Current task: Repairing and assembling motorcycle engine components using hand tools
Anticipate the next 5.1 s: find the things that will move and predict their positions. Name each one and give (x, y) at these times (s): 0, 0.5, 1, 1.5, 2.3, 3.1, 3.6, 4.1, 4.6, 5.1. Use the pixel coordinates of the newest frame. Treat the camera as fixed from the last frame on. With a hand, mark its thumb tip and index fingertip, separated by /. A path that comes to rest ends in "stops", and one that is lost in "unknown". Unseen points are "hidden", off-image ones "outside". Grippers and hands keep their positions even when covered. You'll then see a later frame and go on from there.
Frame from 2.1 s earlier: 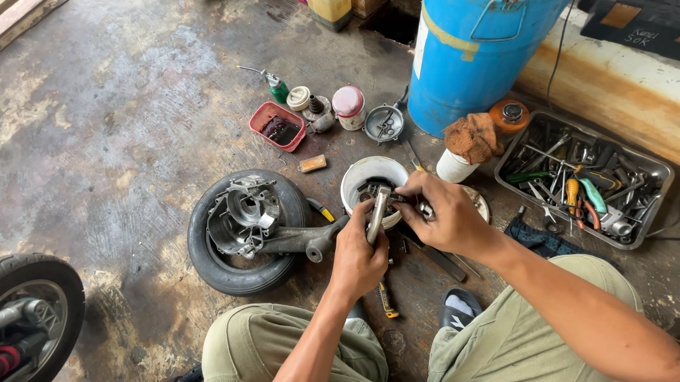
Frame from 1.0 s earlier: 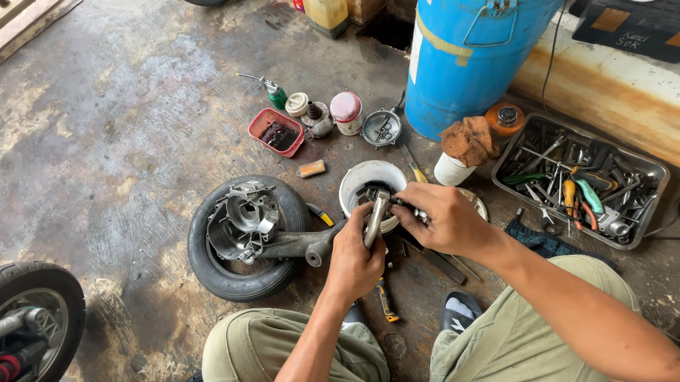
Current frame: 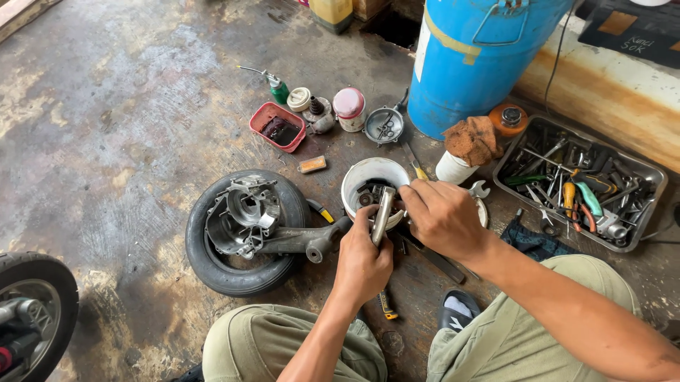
silver locking pliers: (380, 221) (383, 225) (380, 222) (354, 220) (361, 217) (372, 219) (378, 221) (363, 213) (369, 217) (371, 217)
silver wrench: (467, 192) (435, 208) (426, 214) (430, 175) (400, 201) (408, 199) (413, 199) (410, 186) (405, 196) (406, 199)
small dark bolt: (406, 202) (407, 204) (391, 195) (376, 188) (378, 186) hidden hidden hidden hidden hidden
left hand: (385, 240)/(382, 208) (384, 243)/(381, 204) (382, 237)/(381, 206) (365, 214)/(372, 205) (378, 219)/(386, 223) (381, 228)/(387, 228) (380, 232)/(386, 205) (372, 220)/(365, 194) (374, 225)/(371, 196) (373, 229)/(371, 198)
right hand: (408, 192)/(403, 189) (406, 204)/(406, 221) (406, 211)/(400, 199) (456, 150)/(444, 157) (408, 198)/(397, 214) (416, 194)/(408, 194) (415, 200)/(417, 189) (420, 196)/(401, 197) (412, 208)/(403, 200) (405, 210)/(406, 207)

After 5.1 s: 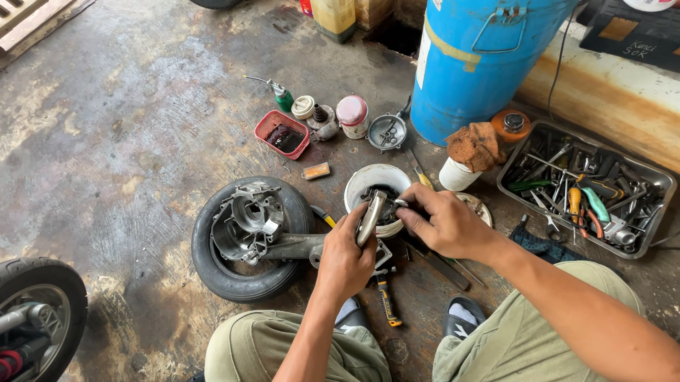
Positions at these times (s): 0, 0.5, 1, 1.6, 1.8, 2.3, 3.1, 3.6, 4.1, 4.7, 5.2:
silver locking pliers: (370, 222) (372, 223) (371, 224) (372, 228) (370, 223) (377, 227) (372, 224) (371, 224) (372, 224) (372, 224) (350, 225)
silver wrench: (404, 204) (403, 210) (407, 208) (441, 251) (403, 212) (411, 217) (406, 212) (431, 215) (427, 222) (426, 220) (406, 240)
left hand: (372, 234)/(370, 203) (372, 235)/(373, 202) (372, 236)/(375, 201) (373, 238)/(376, 204) (370, 237)/(373, 200) (373, 241)/(375, 200) (373, 238)/(376, 199) (372, 236)/(373, 201) (374, 236)/(375, 202) (376, 233)/(377, 204) (345, 201)/(356, 198)
right hand: (403, 215)/(404, 212) (400, 212)/(406, 211) (401, 218)/(401, 214) (409, 220)/(400, 236) (401, 214)/(401, 207) (401, 222)/(414, 210) (403, 217)/(409, 210) (399, 213)/(397, 207) (400, 214)/(401, 205) (394, 215)/(402, 205) (376, 241)/(374, 248)

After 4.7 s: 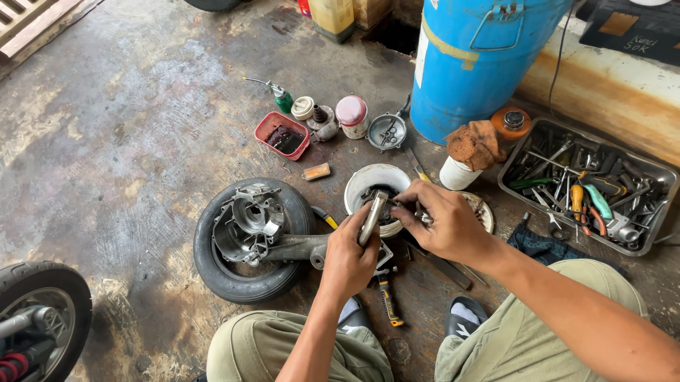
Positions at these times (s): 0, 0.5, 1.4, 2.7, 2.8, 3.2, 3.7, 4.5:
silver locking pliers: (371, 222) (348, 223) (341, 232) (343, 234) (345, 235) (344, 234) (338, 237) (373, 193)
silver wrench: (424, 216) (405, 237) (379, 264) (387, 288) (390, 291) (381, 271) (395, 288) (427, 255)
small dark bolt: (394, 203) hidden hidden (318, 189) (320, 189) (317, 188) (312, 192) hidden
left hand: (375, 230)/(375, 202) (343, 200)/(354, 196) (310, 183)/(309, 183) (301, 193)/(309, 198) (302, 194)/(310, 199) (302, 194)/(306, 199) (295, 193)/(297, 190) (342, 194)/(357, 203)
right hand: (392, 212)/(399, 202) (375, 239)/(374, 245) (361, 274)/(359, 275) (365, 275)/(364, 268) (365, 275)/(363, 273) (367, 275)/(372, 262) (369, 277)/(368, 288) (395, 211)/(398, 232)

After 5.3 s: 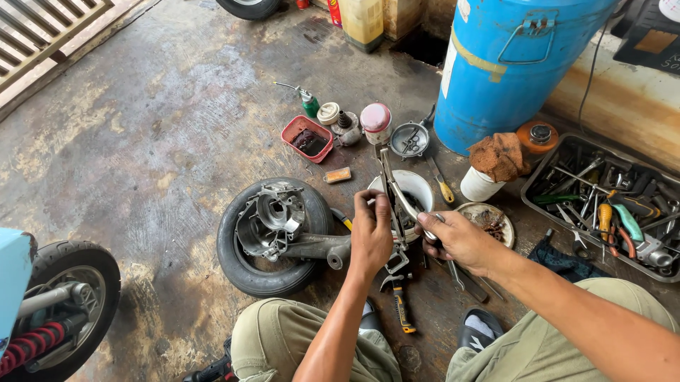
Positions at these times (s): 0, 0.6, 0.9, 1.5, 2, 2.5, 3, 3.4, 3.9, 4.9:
silver locking pliers: (396, 194) (392, 192) (386, 200) (404, 206) (412, 208) (410, 205) (406, 201) (408, 201) (410, 204) (403, 203)
silver wrench: (449, 262) (455, 261) (462, 263) (461, 214) (457, 216) (453, 217) (445, 219) (446, 219) (450, 218) (442, 227)
small dark bolt: hidden (368, 198) (380, 203) (405, 214) (418, 217) (419, 214) (420, 211) (422, 212) (422, 213) (417, 216)
left hand: (380, 195)/(384, 199) (361, 198)/(359, 193) (388, 209)/(390, 208) (414, 222)/(409, 221) (418, 223)/(418, 231) (402, 207)/(409, 229) (410, 207)/(410, 226) (411, 210)/(413, 227) (410, 211)/(413, 225) (406, 207)/(407, 228)
right hand: (419, 213)/(425, 237) (424, 214)/(431, 238) (423, 216)/(431, 241) (435, 220)/(419, 210) (430, 219)/(423, 217) (425, 220)/(423, 211) (423, 211)/(425, 213) (424, 211)/(428, 214) (430, 205)/(438, 224) (420, 216)/(421, 215)

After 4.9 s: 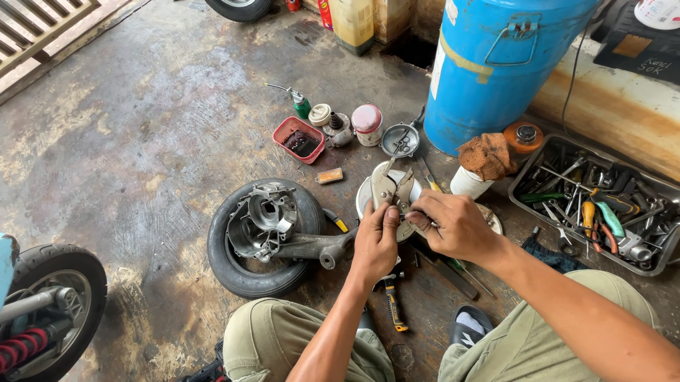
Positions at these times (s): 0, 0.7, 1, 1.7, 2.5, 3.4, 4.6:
silver locking pliers: (393, 199) (397, 199) (399, 207) (399, 204) (395, 201) (401, 200) (543, 201)
silver wrench: (431, 223) (438, 213) (455, 198) (437, 217) (437, 222) (442, 227) (622, 266)
left hand: (396, 203)/(397, 225) (404, 209)/(400, 226) (393, 204)/(395, 224) (394, 206)/(394, 227) (399, 210)/(399, 227) (400, 207)/(399, 231) (525, 209)/(509, 199)
right hand: (409, 213)/(410, 211) (413, 202)/(426, 232) (434, 190)/(427, 200) (416, 220)/(412, 210) (416, 211)/(413, 223) (417, 220)/(414, 212) (619, 261)/(619, 252)

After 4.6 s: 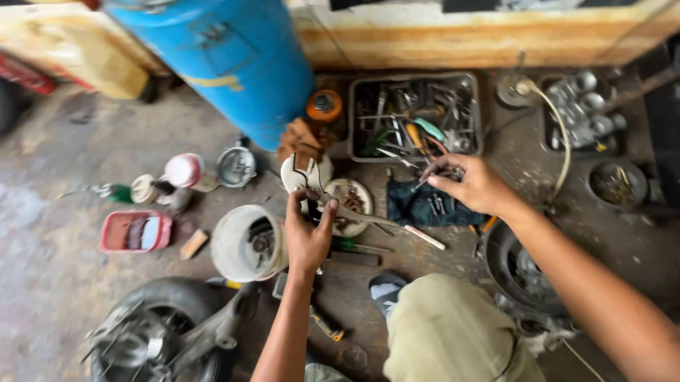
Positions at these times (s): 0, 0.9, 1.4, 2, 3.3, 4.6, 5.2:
silver locking pliers: (322, 198) (381, 197) (346, 186) (392, 213) (412, 266) stops
silver wrench: (446, 174) (440, 164) (406, 158) stops
small dark bolt: hidden hidden hidden hidden hidden (261, 264) (229, 276)
small flat metal piece: hidden hidden hidden hidden hidden (251, 263) (219, 275)
left hand: (331, 199)/(315, 197) (372, 206)/(349, 191) (339, 196)/(332, 186) (378, 218)/(383, 212) (245, 256)/(246, 248) (253, 260)/(257, 249) (219, 282)/(223, 266)
right hand: (431, 183)/(428, 174) (447, 169)/(445, 168) (367, 201)/(378, 217) (390, 244)/(401, 226) (291, 239)/(291, 230) (260, 275)/(266, 269) (231, 287)/(235, 279)

